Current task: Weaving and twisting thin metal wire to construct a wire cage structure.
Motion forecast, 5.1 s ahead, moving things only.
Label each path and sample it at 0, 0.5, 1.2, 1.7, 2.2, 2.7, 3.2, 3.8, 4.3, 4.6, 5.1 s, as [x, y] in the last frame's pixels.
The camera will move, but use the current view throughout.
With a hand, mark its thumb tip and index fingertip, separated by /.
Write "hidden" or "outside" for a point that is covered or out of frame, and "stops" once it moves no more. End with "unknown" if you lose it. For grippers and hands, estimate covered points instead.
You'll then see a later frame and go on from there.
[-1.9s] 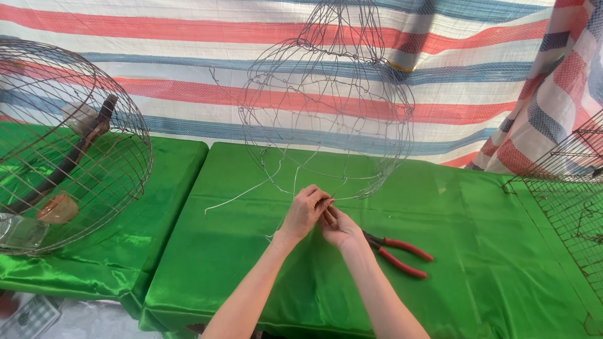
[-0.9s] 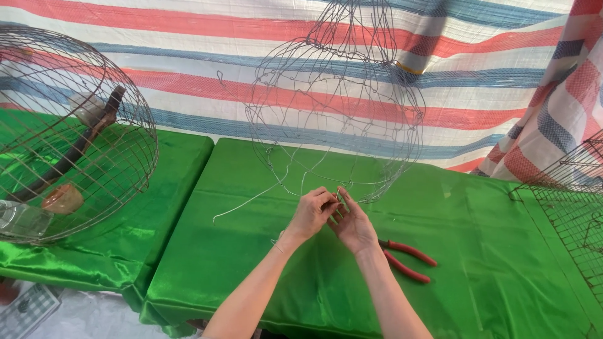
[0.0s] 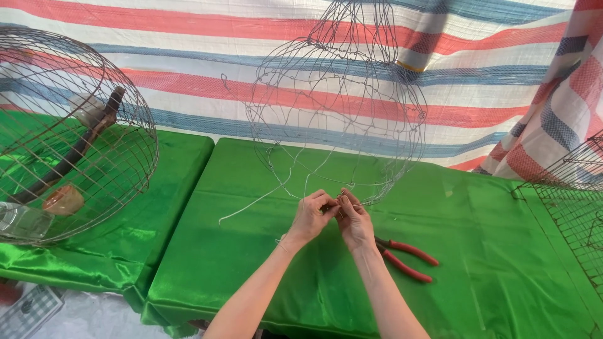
right hand: [342, 198]/[344, 190] [342, 196]/[343, 192] [343, 197]/[343, 193] [338, 203]/[336, 197] [336, 209]/[336, 202] [335, 210]/[337, 202] [342, 214]/[340, 198] [344, 218]/[339, 200] [360, 211]/[354, 200] [353, 199]/[348, 189] [350, 190]/[341, 191]

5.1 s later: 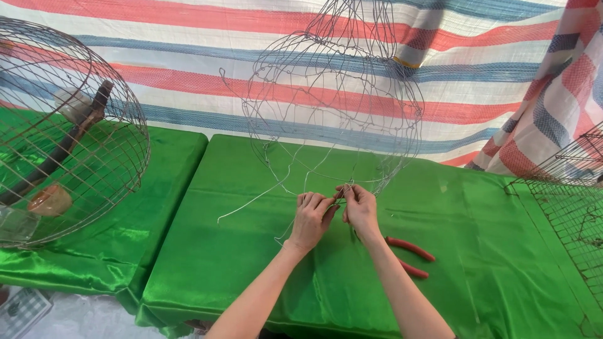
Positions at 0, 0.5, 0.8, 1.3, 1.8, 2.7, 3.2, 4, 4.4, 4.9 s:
left hand: [337, 206]/[334, 204] [337, 207]/[337, 205] [339, 209]/[339, 207] [338, 208]/[340, 208] [338, 207]/[340, 203] [315, 212]/[326, 200] [315, 221]/[324, 219] [345, 205]/[339, 193] [342, 200]/[338, 194] [342, 200]/[340, 193]
right hand: [347, 188]/[338, 189] [345, 185]/[339, 193] [344, 185]/[339, 194] [342, 187]/[341, 197] [342, 186]/[341, 197] [333, 209]/[334, 209] [337, 203]/[337, 203] stops

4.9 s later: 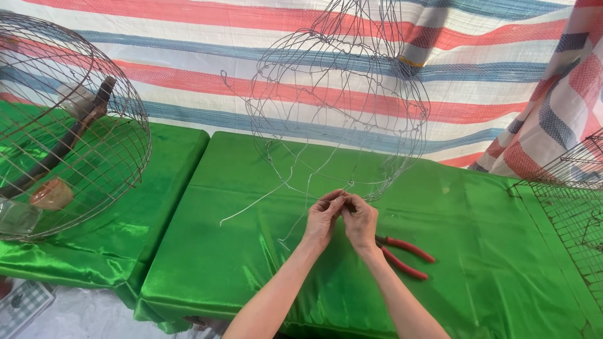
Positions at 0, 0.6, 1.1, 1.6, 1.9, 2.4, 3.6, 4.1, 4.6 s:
unfinished silver wire cage: [339, 105] [337, 105] [338, 105] [342, 111] [342, 111] [341, 109] [329, 132] [336, 121] [327, 148]
left hand: [343, 199]/[341, 192] [338, 196]/[338, 193] [317, 187]/[332, 184] [330, 253]/[335, 241] [217, 128]/[256, 153] [257, 95]/[243, 99] [236, 152]/[226, 133] [230, 139]/[224, 127] [227, 171]/[215, 154]
right hand: [338, 204]/[338, 205] [334, 203]/[335, 204] [357, 212]/[352, 203] [431, 201]/[429, 190] [494, 101]/[485, 102] [443, 107]/[430, 125] [418, 161]/[415, 152] [433, 164]/[430, 146] [440, 192]/[439, 180]

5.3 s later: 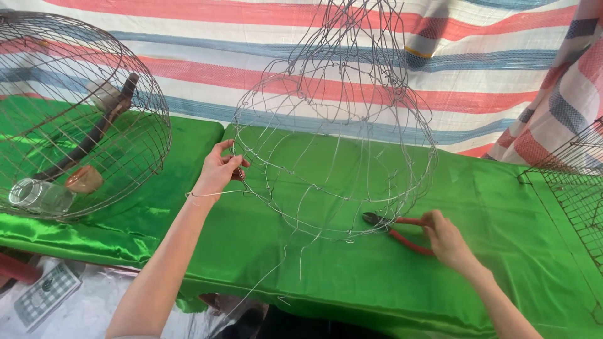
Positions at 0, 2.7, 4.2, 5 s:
red-handled pliers: [399, 230] [510, 227] stops
right hand: [428, 230]/[425, 224] [433, 204]/[435, 192] [427, 192]/[410, 198] [330, 247]/[332, 222]

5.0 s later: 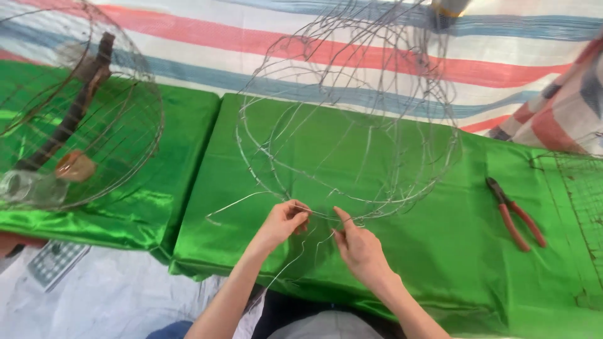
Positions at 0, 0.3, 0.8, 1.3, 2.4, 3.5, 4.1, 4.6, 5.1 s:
unfinished silver wire cage: [351, 115] [355, 112] [350, 107] [353, 109] [362, 97] [363, 106] stops
left hand: [306, 215]/[310, 215] [273, 201]/[279, 194] [277, 197]/[277, 192] [281, 193]/[279, 189] [298, 194]/[302, 188] [279, 196]/[280, 187] [276, 192]/[278, 178] [275, 188]/[277, 172] [283, 179]/[287, 166]
right hand: [336, 234]/[338, 208] [329, 228]/[330, 212] [325, 222]/[324, 219] [325, 222]/[325, 219] [253, 175]/[243, 178] [267, 178]/[270, 180] [274, 195]/[279, 191] [287, 192]/[286, 189] [278, 181]/[281, 171]

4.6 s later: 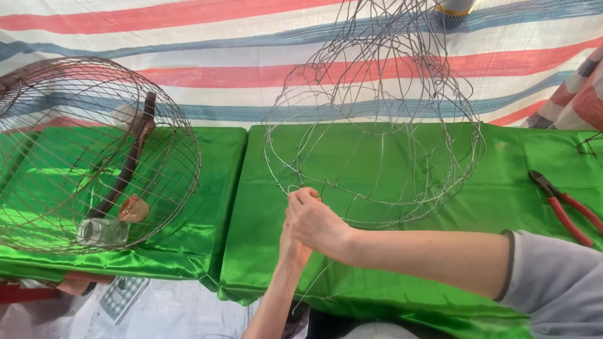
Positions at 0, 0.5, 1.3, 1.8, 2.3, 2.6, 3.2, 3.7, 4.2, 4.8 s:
left hand: [302, 210]/[302, 195] [309, 201]/[310, 188] [306, 187]/[295, 165] [318, 188]/[323, 182] [323, 198]/[327, 194] [318, 196]/[315, 191] [310, 192]/[315, 194] [311, 202]/[313, 196] [313, 200]/[313, 196] [314, 192]/[315, 193]
right hand: [314, 213]/[312, 210] [303, 204]/[304, 194] [308, 209]/[296, 190] [316, 212]/[304, 194] [358, 267]/[346, 258] [380, 257]/[369, 247] [383, 240]/[384, 210] [370, 242]/[368, 216] [370, 240]/[368, 216] [378, 241]/[374, 217]

